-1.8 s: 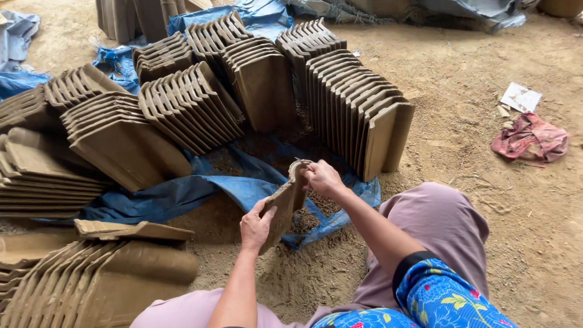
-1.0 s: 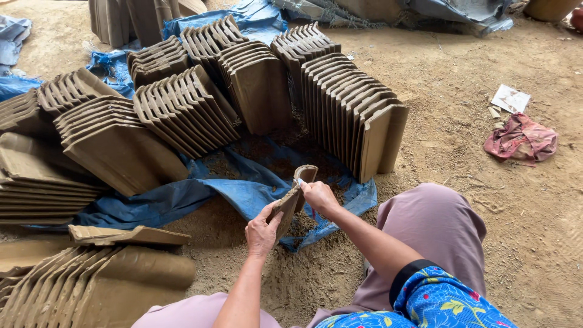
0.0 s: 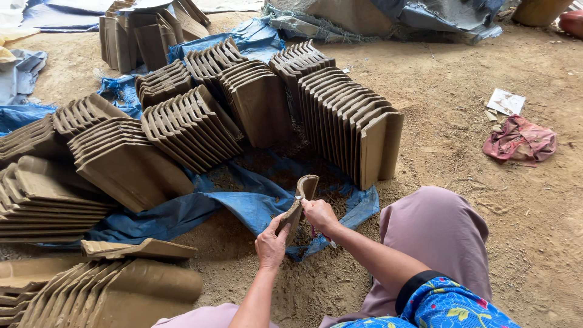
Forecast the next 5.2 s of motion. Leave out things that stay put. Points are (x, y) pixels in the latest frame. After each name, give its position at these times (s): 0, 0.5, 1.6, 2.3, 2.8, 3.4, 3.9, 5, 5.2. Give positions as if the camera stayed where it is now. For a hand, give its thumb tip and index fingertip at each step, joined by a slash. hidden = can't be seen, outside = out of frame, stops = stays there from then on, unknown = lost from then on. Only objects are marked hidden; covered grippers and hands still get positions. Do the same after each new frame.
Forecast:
brown clay roof tile: (295, 210) (295, 209) (299, 203) (297, 205) (297, 204) (298, 207) (306, 208) stops
small trimming knife: (302, 200) (303, 204) (293, 210) (300, 191) (303, 181) (302, 186) (316, 175) (332, 178) (330, 173)
left hand: (288, 224)/(286, 215) (289, 224)/(285, 215) (288, 218)/(285, 210) (289, 216)/(286, 208) (290, 217)/(287, 208) (290, 219)/(286, 210) (302, 223)/(299, 212) stops
right hand: (302, 200)/(302, 215) (302, 204)/(303, 219) (305, 212)/(304, 210) (310, 196)/(309, 194) (316, 185)/(314, 184) (312, 188)/(312, 188) (325, 181)/(325, 183) (334, 185)/(333, 190) (337, 195)/(336, 196)

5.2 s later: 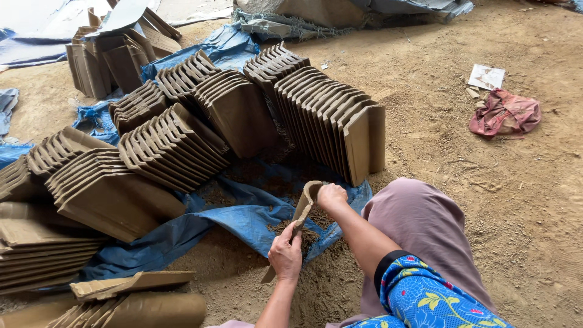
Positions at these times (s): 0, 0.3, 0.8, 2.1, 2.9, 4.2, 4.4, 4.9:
brown clay roof tile: (300, 217) (293, 219) (290, 222) (279, 227) (282, 232) (277, 233) (273, 228) (324, 245)
small trimming knife: (317, 177) (313, 168) (295, 189) (281, 208) (272, 222) (310, 195) (316, 191) (361, 210)
left hand: (298, 234)/(294, 222) (286, 232)/(281, 222) (283, 233)/(277, 223) (273, 232)/(266, 223) (274, 231)/(268, 224) (247, 221)/(240, 213) (221, 226)/(211, 221) (280, 253)/(277, 257)
right hand: (327, 199)/(326, 199) (315, 173)/(319, 178) (300, 186)/(301, 195) (283, 207)/(290, 219) (283, 218)/(286, 217) (305, 208)/(315, 223) (308, 208)/(311, 205) (365, 224)/(360, 230)

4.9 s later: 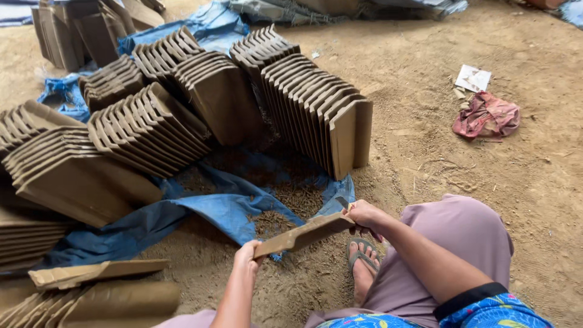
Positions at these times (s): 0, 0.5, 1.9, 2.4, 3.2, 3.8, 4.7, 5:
brown clay roof tile: (304, 235) (289, 218) (274, 125) stops
brown clay roof tile: (98, 272) (98, 272) (98, 272) (98, 272) (98, 272) (87, 274) (249, 222) (260, 215)
small trimming knife: (343, 203) (330, 202) hidden hidden hidden hidden (249, 214) (265, 186)
left hand: (260, 240)/(257, 244) (248, 202)/(252, 214) (262, 99)/(261, 82) (252, 94)/(255, 88) (216, 141)/(212, 130) (105, 282)/(102, 270) (237, 206)/(238, 210) (248, 201)/(240, 184)
right hand: (346, 217)/(342, 223) (323, 212)/(332, 219) (293, 130)/(294, 119) (286, 133)/(285, 128) (275, 132)/(276, 125) (116, 275)/(117, 265) (241, 221)/(249, 225) (250, 201)/(253, 196)

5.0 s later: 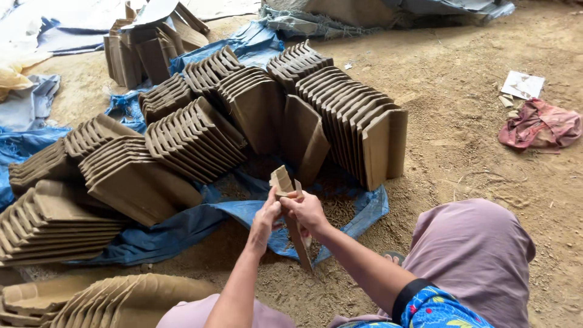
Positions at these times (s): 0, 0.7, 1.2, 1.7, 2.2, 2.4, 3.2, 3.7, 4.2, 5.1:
brown clay roof tile: (292, 217) (284, 223) (281, 229) (289, 228) (297, 221) (298, 220) (295, 224) (285, 224) stops
small trimming knife: (298, 190) (268, 221) (279, 208) (297, 187) (293, 202) (292, 210) (310, 188) (268, 228) (288, 193) (273, 213)
left hand: (282, 202)/(275, 187) (270, 231)/(261, 214) (272, 233)/(263, 216) (283, 233)/(274, 215) (292, 240)/(285, 219) (291, 240)/(284, 218) (290, 233)/(276, 215) (269, 234)/(261, 221) stops
right hand: (283, 203)/(287, 199) (288, 227)/(281, 221) (295, 214)/(289, 208) (311, 192)/(309, 190) (313, 203)/(313, 207) (303, 214)/(306, 219) (310, 193)/(315, 199) (272, 228)/(280, 245) (288, 196)/(289, 210) (275, 213)/(276, 232)

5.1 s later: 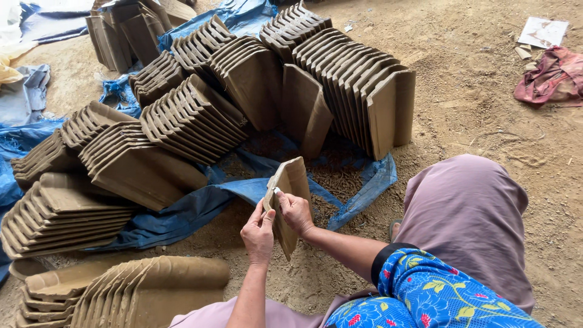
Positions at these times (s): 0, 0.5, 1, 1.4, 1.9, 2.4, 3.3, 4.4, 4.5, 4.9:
brown clay roof tile: (286, 205) (285, 203) (285, 206) (284, 213) (285, 222) (289, 221) (277, 211) (272, 219) (273, 220) (282, 217)
small trimming knife: (278, 191) (265, 209) (305, 164) (303, 187) (301, 214) (307, 196) hidden hidden hidden hidden
left hand: (272, 210)/(262, 199) (267, 210)/(258, 199) (265, 211)/(258, 199) (269, 220)/(266, 206) (296, 223)/(281, 218) (296, 224)/(281, 219) (243, 220)/(252, 211) (238, 225)/(251, 215) stops
right hand: (279, 191)/(282, 210) (269, 207)/(279, 224) (310, 174)/(310, 176) (314, 206)/(311, 208) (318, 220)/(313, 218) (320, 205)/(320, 207) (315, 208)/(311, 207) (299, 208)/(300, 212) (306, 209)/(306, 212) (336, 207)/(338, 211)

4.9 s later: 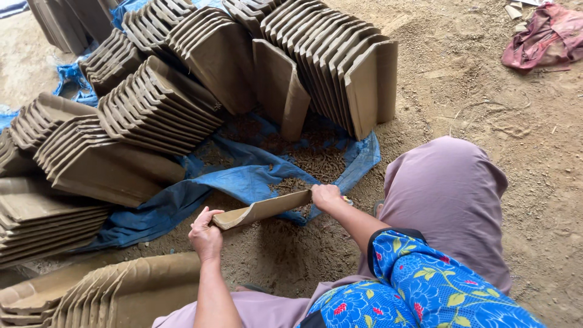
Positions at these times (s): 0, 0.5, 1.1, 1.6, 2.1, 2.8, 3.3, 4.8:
brown clay roof tile: (260, 210) (256, 205) (261, 205) (258, 221) (263, 224) (280, 194) (272, 202) (270, 201)
small trimming knife: hidden hidden hidden hidden hidden (254, 204) (282, 184) (294, 171)
left hand: (211, 224)/(222, 213) (209, 221)/(219, 209) (215, 220)/(226, 208) (214, 211)/(191, 195) (233, 226)/(224, 226) (265, 225)/(267, 215) (251, 237)/(257, 220) (251, 237)/(257, 220)
right hand: (317, 192)/(320, 196) (271, 199)/(269, 200) (320, 192)/(320, 194) (298, 210)/(311, 206) (307, 214)/(313, 219) (266, 202)/(267, 203) (299, 189)/(295, 187) (308, 176)/(302, 173)

